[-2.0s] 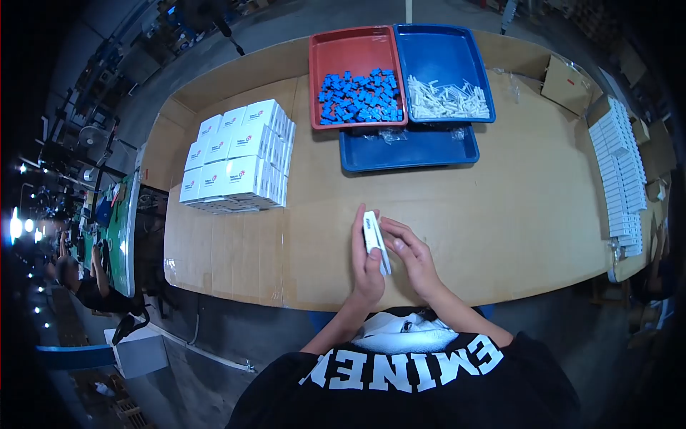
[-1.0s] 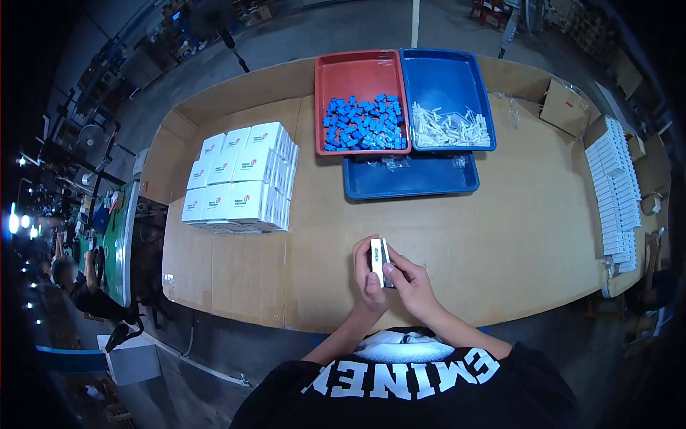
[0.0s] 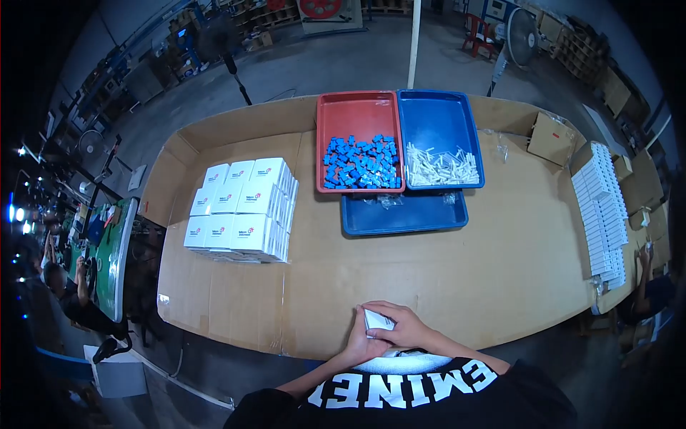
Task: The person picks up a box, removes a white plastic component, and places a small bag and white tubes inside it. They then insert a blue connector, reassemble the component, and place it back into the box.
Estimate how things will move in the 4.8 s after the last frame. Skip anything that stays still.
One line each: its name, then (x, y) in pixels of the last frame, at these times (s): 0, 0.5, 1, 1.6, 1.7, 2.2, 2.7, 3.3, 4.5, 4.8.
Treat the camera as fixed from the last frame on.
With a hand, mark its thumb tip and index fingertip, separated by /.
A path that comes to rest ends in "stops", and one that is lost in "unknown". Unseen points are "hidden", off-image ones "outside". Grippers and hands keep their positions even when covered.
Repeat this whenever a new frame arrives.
white switch base with metal terminals: (370, 325) (379, 300) (379, 305) (380, 284) stops
white square cover plate: (379, 321) (415, 265) (423, 298) (415, 277) stops
small clear plastic bag: hidden hidden hidden hidden hidden (388, 199) (397, 207) (390, 269) (388, 275) (386, 276)
left hand: (359, 304)/(390, 306) (362, 286)/(389, 285) (369, 316)/(359, 287) (376, 304)/(369, 270) (377, 304)/(369, 270) (377, 301)/(367, 270) (376, 300)/(365, 272) (376, 270)/(383, 269) (387, 278)/(386, 276) (390, 280)/(389, 275)
right hand: (370, 334)/(364, 307) (428, 254)/(413, 238) (421, 318)/(426, 310) (412, 267)/(412, 258) (405, 246)/(406, 235) (381, 223)/(395, 203) (411, 216)/(408, 212) (420, 271)/(408, 266) (402, 275)/(402, 266) (396, 279)/(394, 273)

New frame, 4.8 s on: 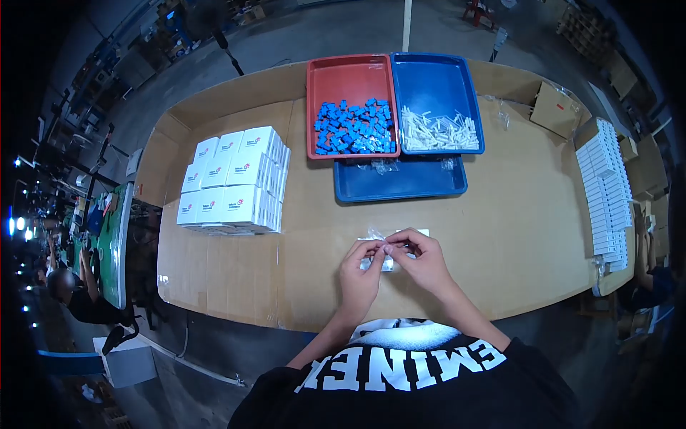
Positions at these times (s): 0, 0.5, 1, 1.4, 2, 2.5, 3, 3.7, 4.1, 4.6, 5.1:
small clear plastic bag: (378, 245) (381, 246) (378, 252) (382, 255) (383, 259) (384, 255) (394, 280) (385, 288) (383, 288) (371, 270) (386, 273)
small white tube: hidden hidden hidden hidden hidden hidden hidden hidden (419, 113) (415, 228) (389, 258)
left hand: (383, 249)/(382, 244) (382, 252)/(378, 250) (372, 245)/(381, 245) (376, 246)/(383, 245) (398, 271)/(390, 242) (397, 264)/(392, 248) (393, 270)/(405, 274) (383, 273)/(401, 280) (378, 274)/(396, 280) (358, 257)/(382, 258) (378, 259)/(396, 264)
right hand: (389, 248)/(388, 242) (396, 244)/(395, 241) (395, 252)/(393, 248) (395, 254)/(392, 242) (397, 253)/(393, 251) (406, 243)/(398, 242) (408, 255)/(398, 273) (420, 125)/(422, 126) (419, 116)/(421, 117) (408, 231)/(405, 227) (399, 261)/(397, 257)

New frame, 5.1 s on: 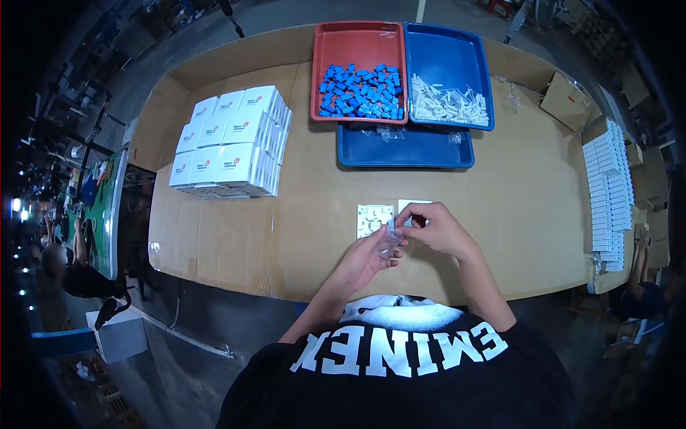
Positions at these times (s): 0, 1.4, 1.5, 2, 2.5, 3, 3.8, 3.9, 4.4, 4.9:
small clear plastic bag: (388, 242) (381, 250) (378, 250) (373, 245) (380, 242) (387, 250) (387, 250) (387, 254) (386, 252) (377, 255)
small white tube: hidden hidden (437, 87) (463, 85) (404, 221) (388, 232) (381, 255) (381, 256) (382, 259) (373, 262)
left hand: (379, 227)/(398, 233) (372, 232)/(397, 241) (368, 233)/(394, 240) (362, 227)/(387, 229) (369, 225)/(394, 231) (384, 237)/(400, 243) (380, 237)/(396, 238) (383, 239)/(398, 236) (377, 235)/(399, 244) (368, 240)/(391, 246)
right hand: (402, 230)/(401, 226) (444, 92)/(437, 84) (443, 91)/(436, 84) (462, 84)/(459, 73) (408, 222)/(407, 216) (398, 244)/(393, 243) (390, 233)/(382, 243) (385, 241)/(380, 252) (434, 122)/(432, 119) (431, 92)/(427, 91)

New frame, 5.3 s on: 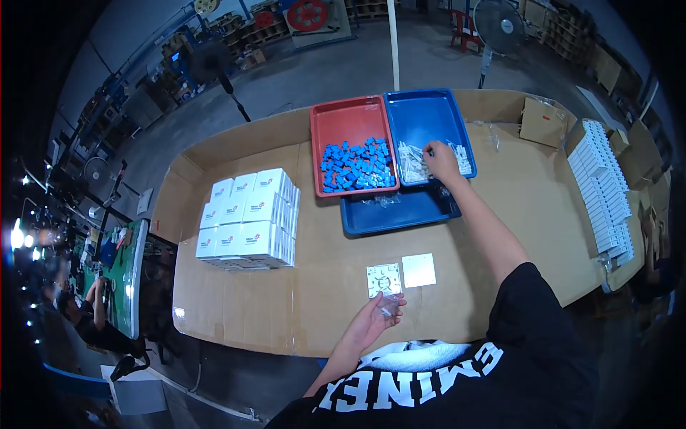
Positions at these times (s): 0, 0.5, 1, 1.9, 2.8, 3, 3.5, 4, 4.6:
small clear plastic bag: (388, 306) (378, 294) (392, 294) (392, 298) (391, 301) (393, 299) (390, 298) (388, 304) (385, 302)
small white tube: (386, 312) (377, 302) (389, 303) (388, 305) hidden hidden hidden hidden hidden
small white tube: (429, 152) (412, 233) (397, 277) (385, 287) hidden hidden hidden hidden hidden
small white tube: hidden hidden hidden hidden hidden hidden hidden (403, 152) (425, 140)
left hand: (378, 293)/(400, 296) (363, 284)/(385, 281) (379, 285)/(399, 284) (383, 289)/(399, 288) (385, 287)/(400, 287) (384, 290)/(399, 287) (377, 286)/(400, 288) (377, 293)/(400, 293) (373, 293)/(395, 291)
right hand: (426, 154)/(426, 152) (414, 234)/(410, 228) (403, 279)/(401, 275) (391, 284)/(389, 291) (385, 289)/(386, 300) (387, 286)/(387, 296) (402, 231)/(397, 238) (406, 158)/(405, 154) (421, 137)/(417, 134)

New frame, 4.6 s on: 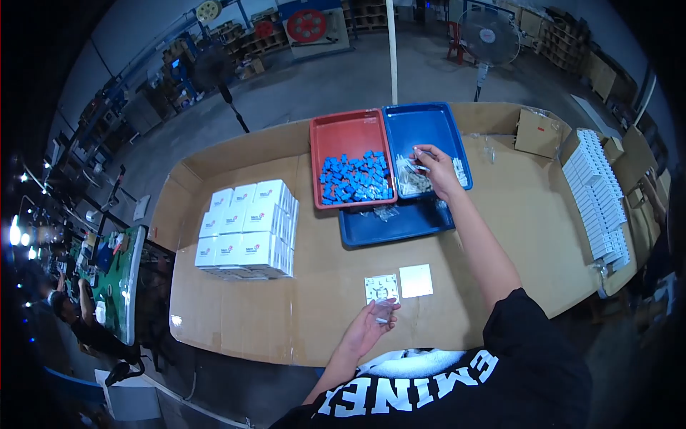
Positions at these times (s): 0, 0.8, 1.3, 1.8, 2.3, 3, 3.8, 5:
small clear plastic bag: (383, 312) (392, 306) (390, 307) (389, 310) (391, 307) (379, 308) (401, 302) (390, 289)
small white tube: (422, 153) (395, 289) (385, 294) hidden hidden hidden hidden hidden
small white tube: hidden hidden hidden hidden hidden (424, 164) (404, 287) hidden
left hand: (372, 303)/(392, 301) (380, 295)/(399, 294) (381, 298)/(397, 298) (381, 300)/(395, 298) (382, 299)/(399, 299) (368, 300)/(389, 295) (390, 293)/(409, 292) (386, 293)/(390, 288)
right hand: (419, 150)/(415, 148) (401, 289)/(400, 286) (394, 297)/(389, 302) (385, 300)/(384, 308) (392, 291)/(390, 295) (425, 164)/(423, 160) (412, 291)/(410, 287) (395, 288)/(394, 273)

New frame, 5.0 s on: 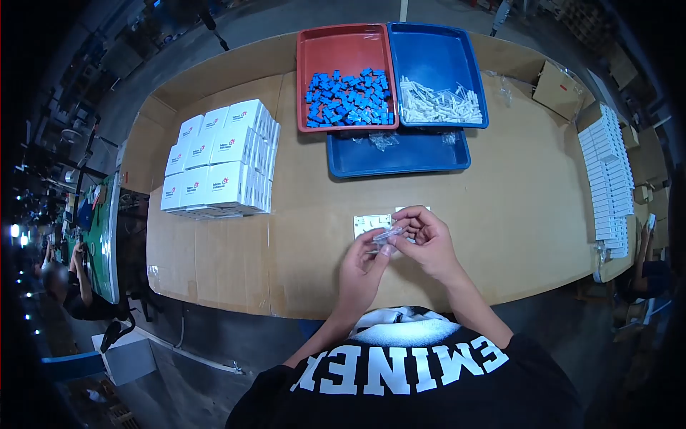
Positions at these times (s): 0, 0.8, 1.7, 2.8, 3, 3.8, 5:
small clear plastic bag: (386, 238) (384, 247) (383, 248) (379, 246) (377, 247) (384, 256) (387, 250)
left hand: (381, 244)/(386, 236) (370, 244)/(373, 238) (368, 245)/(372, 240) (370, 246)/(370, 241) (374, 247)/(371, 242) (370, 246)/(380, 248) (371, 239)/(385, 234)
right hand: (393, 238)/(394, 219) (393, 238)/(392, 233) (394, 237)/(393, 234) (384, 242)/(382, 236) (382, 243)/(380, 238) (395, 246)/(394, 248) (401, 236)/(398, 242)

